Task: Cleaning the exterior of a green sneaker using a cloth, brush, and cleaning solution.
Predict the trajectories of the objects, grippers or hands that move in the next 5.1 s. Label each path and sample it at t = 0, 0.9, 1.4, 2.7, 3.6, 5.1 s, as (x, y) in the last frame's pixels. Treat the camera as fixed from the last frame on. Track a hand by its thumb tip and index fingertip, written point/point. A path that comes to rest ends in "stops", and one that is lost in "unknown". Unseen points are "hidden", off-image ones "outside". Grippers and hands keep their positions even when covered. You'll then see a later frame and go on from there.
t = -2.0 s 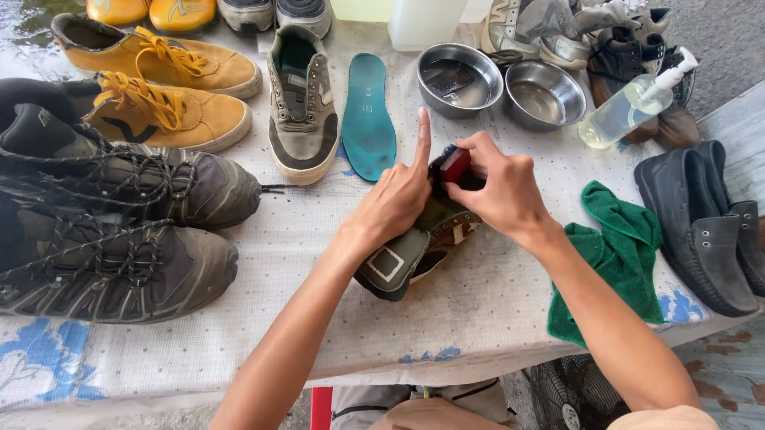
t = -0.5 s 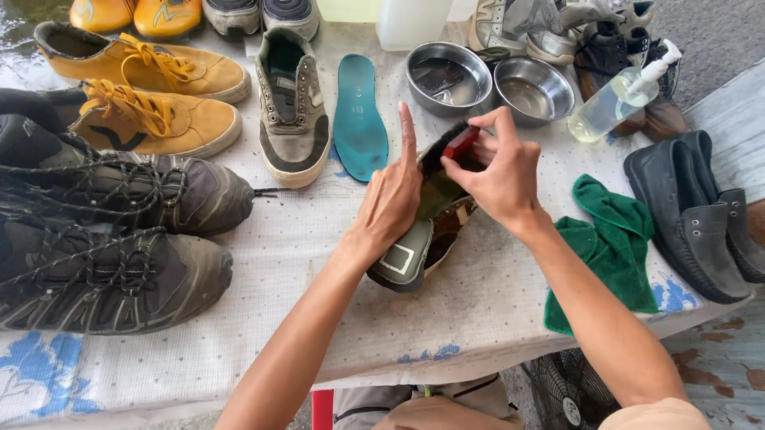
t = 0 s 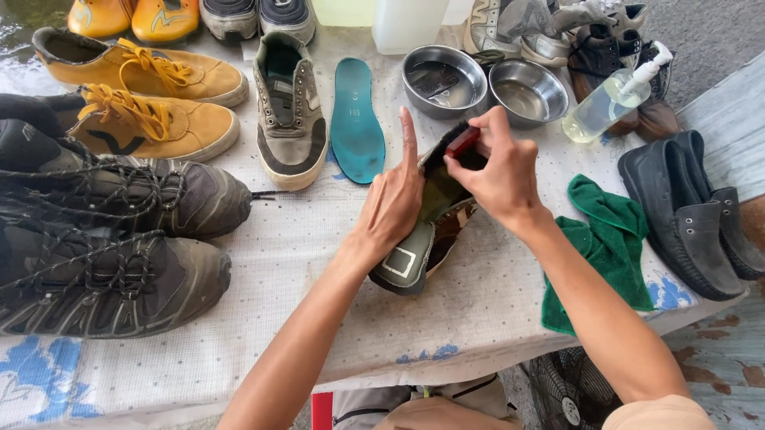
olive green sneaker: (424, 231) (426, 232) (429, 231) (455, 228) stops
red shoe brush with black bristles: (454, 143) (437, 156) (449, 159) (468, 159) (489, 142) (475, 153)
left hand: (408, 174)/(405, 112) (415, 180)/(406, 115) (417, 178)/(414, 113) (430, 193)/(437, 127) (432, 131)/(426, 115) (414, 131)/(415, 118)
right hand: (449, 159)/(471, 124) (433, 180)/(443, 139) (437, 178)/(457, 150) (451, 172)/(478, 151) (486, 157)/(513, 126) (465, 175)/(489, 136)

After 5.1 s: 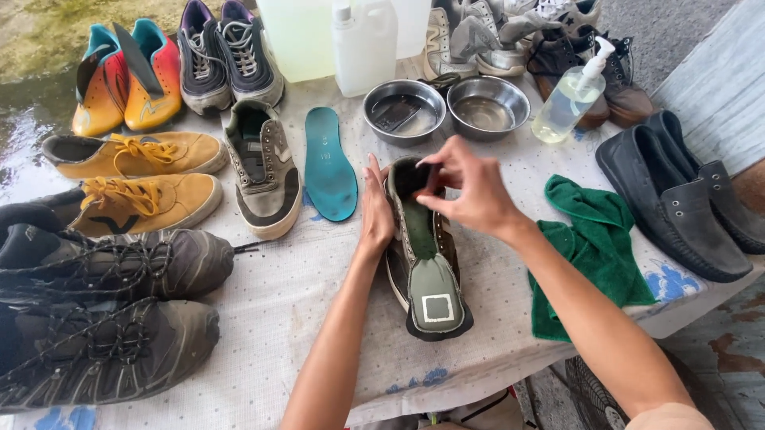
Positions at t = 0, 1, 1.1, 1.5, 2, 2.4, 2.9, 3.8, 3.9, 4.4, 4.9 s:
red shoe brush with black bristles: (424, 178) (434, 173) (413, 181) (428, 169) (406, 179) (424, 177) (427, 166) (423, 159) (413, 176) (406, 187) (403, 190)
left hand: (366, 167)/(374, 153) (363, 168)/(374, 150) (371, 166)/(382, 145) (369, 163)/(388, 143) (361, 165)/(386, 148) (363, 164)/(383, 146) (352, 169)/(375, 145) (360, 166)/(370, 140) stops
right hand: (420, 200)/(433, 160) (432, 191)/(440, 149) (414, 204)/(413, 167) (427, 186)/(431, 144) (407, 196)/(400, 156) (425, 196)/(429, 152) (434, 184)/(440, 137) (437, 171)/(445, 123) (417, 190)/(416, 148) (410, 205)/(406, 167) (405, 211)/(396, 173)

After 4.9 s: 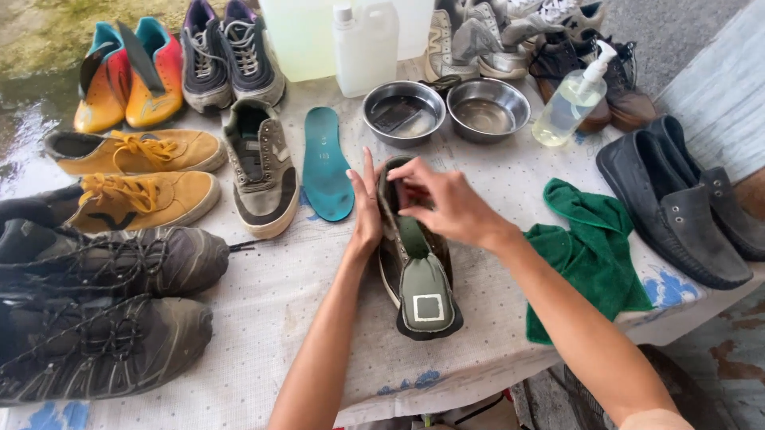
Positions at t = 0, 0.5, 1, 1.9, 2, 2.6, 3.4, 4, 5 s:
olive green sneaker: (418, 251) (410, 255) (418, 249) (403, 253) (404, 255) (396, 264) stops
red shoe brush with black bristles: (397, 190) (404, 191) (500, 159) (486, 200) stops
green cloth: (588, 253) (588, 253) (588, 253) (583, 251) (574, 225) (479, 240) (473, 233) (434, 243) (409, 238)
left hand: (348, 169)/(365, 144) (342, 175)/(363, 149) (428, 213)/(345, 148) (375, 229)/(340, 174) (374, 228)/(336, 175) (414, 245)/(378, 162) (353, 171)/(325, 124) (332, 191)/(328, 160) (345, 165)/(353, 137)
right hand: (399, 212)/(391, 173) (409, 209)/(400, 173) (498, 178)/(534, 151) (612, 217)/(614, 209) (620, 207)/(614, 197) (506, 232)/(543, 204) (486, 124)/(456, 130) (360, 175)/(381, 183) (377, 179)/(404, 173)

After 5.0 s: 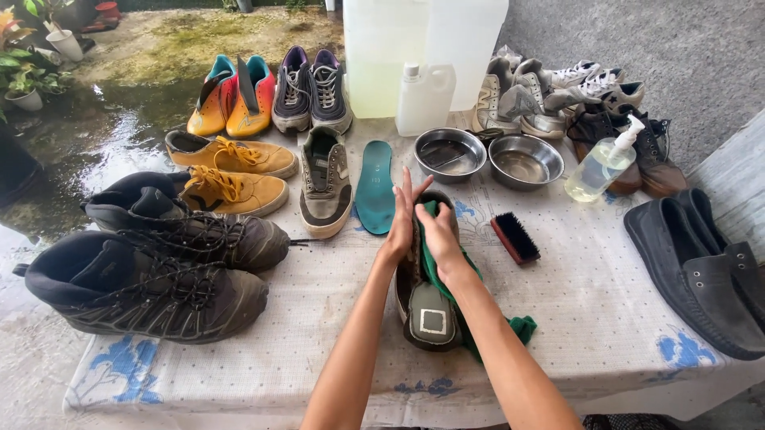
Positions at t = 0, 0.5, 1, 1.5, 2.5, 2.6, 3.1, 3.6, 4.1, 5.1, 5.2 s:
green cloth: (440, 257) (438, 269) (432, 257) (428, 240) (434, 241) (431, 240) (435, 257) (430, 246) (435, 246) (454, 254) (440, 258)
left hand: (397, 185)/(406, 165) (383, 194)/(394, 176) (392, 195)/(395, 170) (385, 196)/(391, 178) (402, 196)/(396, 172) (400, 196)/(391, 174) (380, 192)/(396, 175) (386, 195)/(400, 179) (394, 196)/(400, 174) (387, 191)/(397, 173) (384, 192)/(398, 172)
right hand: (420, 201)/(444, 202) (403, 202)/(417, 181) (425, 211)/(442, 173) (445, 202)/(454, 172) (431, 209)/(449, 185) (435, 208)/(449, 183) (426, 197)/(442, 192) (422, 207)/(437, 185) (405, 215)/(420, 193) (401, 219)/(415, 188) (409, 220)/(423, 186)

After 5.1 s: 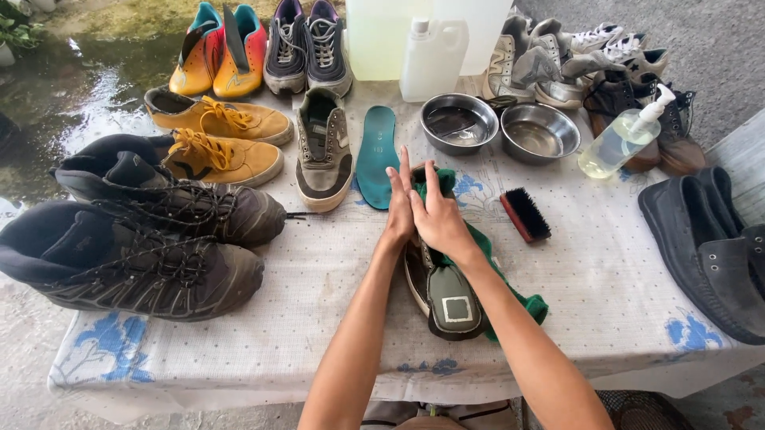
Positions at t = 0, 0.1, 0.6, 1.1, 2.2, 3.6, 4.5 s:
green cloth: (464, 233) (449, 237) (453, 242) (476, 249) (470, 243) (452, 228) (440, 224)
right hand: (407, 194)/(423, 160) (416, 195)/(431, 158) (432, 178)/(439, 156) (471, 179)/(474, 145) (457, 183)/(460, 151) (436, 180)/(450, 131) (418, 179)/(425, 147)

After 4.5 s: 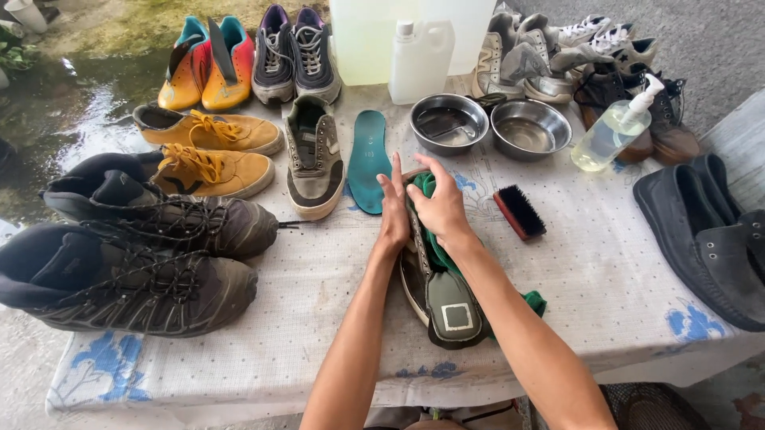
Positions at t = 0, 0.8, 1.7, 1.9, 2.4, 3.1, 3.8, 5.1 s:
olive green sneaker: (438, 268) (442, 273) (441, 263) (441, 263) (439, 262) (436, 243) (422, 269) (431, 274)
green cloth: (433, 227) (433, 227) (509, 275) (512, 276) (570, 280) (572, 306) (592, 297) (560, 278)
left hand: (379, 172)/(395, 150) (388, 173)/(400, 153) (432, 208)/(416, 156) (452, 259)/(441, 203) (508, 270)/(456, 211) (405, 275)/(484, 232) (404, 242)/(430, 189) (504, 256)/(491, 168)
right hand: (407, 182)/(414, 151) (414, 216)/(416, 166) (511, 289)/(514, 250) (488, 315)/(501, 257) (612, 269)/(600, 260) (562, 318)/(616, 260) (643, 284)/(616, 280) (616, 245)/(603, 240)

